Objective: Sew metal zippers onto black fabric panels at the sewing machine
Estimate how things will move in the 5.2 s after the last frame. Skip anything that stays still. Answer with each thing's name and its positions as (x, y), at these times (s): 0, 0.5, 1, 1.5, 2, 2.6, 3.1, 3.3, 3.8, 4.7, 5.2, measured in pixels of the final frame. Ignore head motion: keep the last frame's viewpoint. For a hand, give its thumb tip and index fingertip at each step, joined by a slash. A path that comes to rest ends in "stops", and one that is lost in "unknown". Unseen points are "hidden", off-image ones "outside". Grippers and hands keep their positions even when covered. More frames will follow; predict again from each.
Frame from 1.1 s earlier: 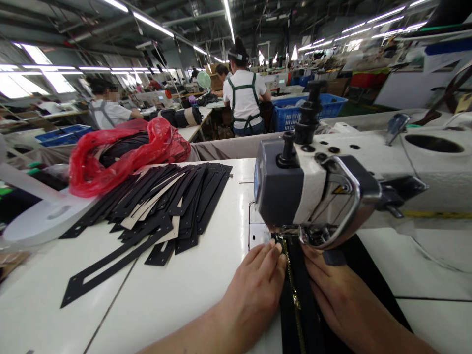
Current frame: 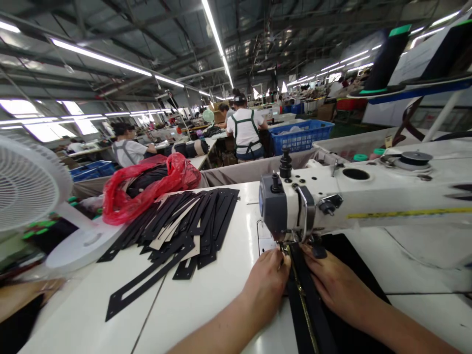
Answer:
black fabric panel with metal zipper: (306, 293) (307, 293) (304, 278) (305, 276) (305, 278) (318, 267) (319, 263) (319, 263) (318, 263) (307, 254) (298, 255)
left hand: (290, 266)/(294, 257) (291, 290)/(296, 284) (288, 269)/(292, 266) (289, 284)/(297, 271) (289, 284)/(296, 267) (291, 296)/(295, 287) (290, 291)/(296, 285) (288, 287)/(296, 283) (293, 292)/(298, 284) (285, 265)/(289, 265) (286, 269)/(292, 266)
right hand: (310, 266)/(292, 249) (318, 306)/(295, 272) (310, 279)/(288, 257) (302, 253)/(295, 253) (299, 239)/(300, 249) (322, 302)/(297, 287) (322, 295)/(296, 286) (316, 301)/(296, 290) (315, 308)/(296, 296) (307, 278)/(295, 275) (307, 276)/(296, 276)

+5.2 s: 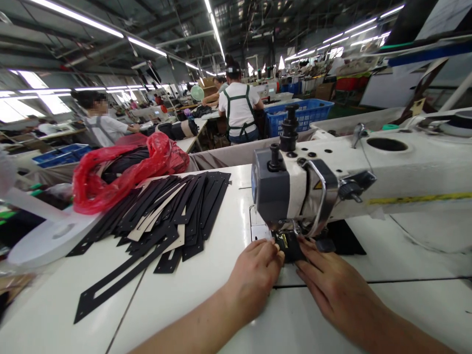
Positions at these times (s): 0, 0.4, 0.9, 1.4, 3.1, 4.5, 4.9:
black fabric panel with metal zipper: (296, 244) (295, 240) (294, 239) (291, 238) hidden (347, 266) (338, 253)
left hand: (283, 261)/(288, 256) (280, 255)/(286, 249) (279, 251)/(282, 249) (278, 248)/(282, 246) unknown
right hand: (306, 268)/(294, 267) (303, 259)/(292, 254) (303, 254)/(291, 250) (301, 254)/(290, 249) unknown

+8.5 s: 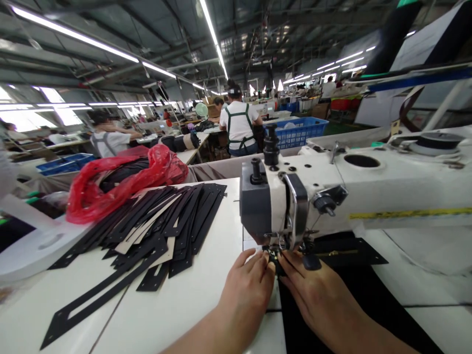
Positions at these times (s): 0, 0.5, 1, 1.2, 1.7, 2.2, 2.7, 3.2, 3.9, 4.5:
black fabric panel with metal zipper: (350, 277) (347, 280) (344, 276) (344, 274) (342, 269) (344, 269) (344, 273) (326, 247) (346, 274) (282, 334)
left hand: (273, 268)/(275, 267) (269, 268)/(272, 268) (270, 264)/(272, 264) (268, 263)/(272, 262) (266, 261)/(270, 260) (265, 260)/(269, 259) (267, 263)/(270, 259) (281, 258)/(272, 254) (271, 263)/(272, 262) (266, 267)/(266, 264)
right hand: (289, 268)/(275, 257) (284, 269)/(274, 255) (284, 265)/(273, 252) (285, 263)/(275, 253) (284, 260)/(274, 253) (284, 259)/(275, 252) (284, 259)/(276, 251) (287, 259)/(284, 243) (288, 259)/(277, 248) (288, 346)/(288, 291)

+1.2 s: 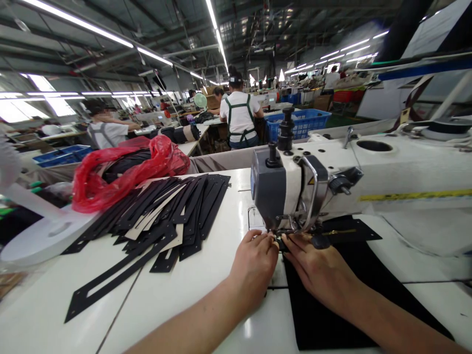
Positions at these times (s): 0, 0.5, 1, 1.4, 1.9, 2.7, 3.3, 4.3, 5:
black fabric panel with metal zipper: (348, 258) (347, 253) (349, 253) (349, 257) (331, 234) (350, 257) (290, 309) (332, 269) (330, 304)
left hand: (275, 249)/(279, 248) (272, 247)/(276, 246) (272, 246)/(276, 245) (274, 249)/(276, 245) (286, 245)/(278, 241) (278, 249)/(278, 248) (274, 252)/(274, 250) (310, 290)/(324, 287) (275, 283)/(286, 277)
right hand: (292, 248)/(281, 240) (291, 246)/(281, 240) (290, 245)/(281, 239) (291, 245)/(282, 238) (293, 245)/(290, 231) (294, 245)/(283, 235) (298, 318)/(296, 272) (356, 263)/(361, 283) (334, 227)/(326, 224)

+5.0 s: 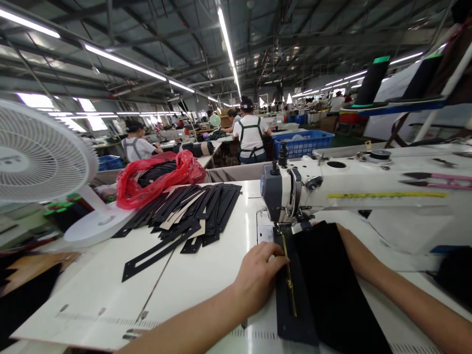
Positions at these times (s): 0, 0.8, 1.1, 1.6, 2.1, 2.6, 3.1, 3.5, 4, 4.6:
black fabric panel with metal zipper: (317, 280) (311, 268) (311, 269) (301, 279) (307, 287) (307, 283) (310, 263) (313, 271) (304, 273) (295, 261)
left hand: (276, 263)/(284, 258) (279, 259)/(278, 261) (278, 262)/(280, 260) (275, 259)/(283, 247) (282, 256)/(285, 252) (282, 256)/(287, 251) (280, 264)/(287, 253) (285, 273)/(289, 263) (284, 266)/(288, 262) (283, 251)/(286, 250)
right hand: (323, 225)/(318, 224) (328, 231)/(321, 232) (325, 225)/(327, 232) (298, 246)/(291, 238) (296, 251)/(284, 239) (297, 250)/(284, 239) (306, 298)/(299, 292) (304, 328)/(295, 303) (298, 270)/(286, 249) (295, 252)/(283, 237)

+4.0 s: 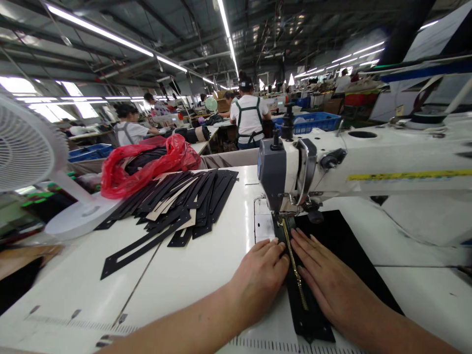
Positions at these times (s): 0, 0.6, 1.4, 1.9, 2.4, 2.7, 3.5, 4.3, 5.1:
black fabric panel with metal zipper: (310, 270) (299, 255) (296, 241) (294, 236) (293, 230) (299, 244) (298, 241) (295, 241) (298, 246)
left hand: (286, 263)/(291, 257) (285, 245)/(288, 243) (273, 235)/(281, 232) (276, 236)/(277, 235) (279, 233)/(282, 228) (276, 247)/(288, 242) (273, 239)/(279, 230) (273, 247)/(288, 237) (292, 257)/(294, 247)
right hand: (303, 266)/(288, 242) (299, 245)/(285, 227) (292, 224)/(282, 222) (292, 237)/(285, 227) (294, 227)/(290, 231) (294, 235)/(286, 232) (289, 231)/(283, 234) (294, 229)/(292, 235) (290, 222)/(292, 229)

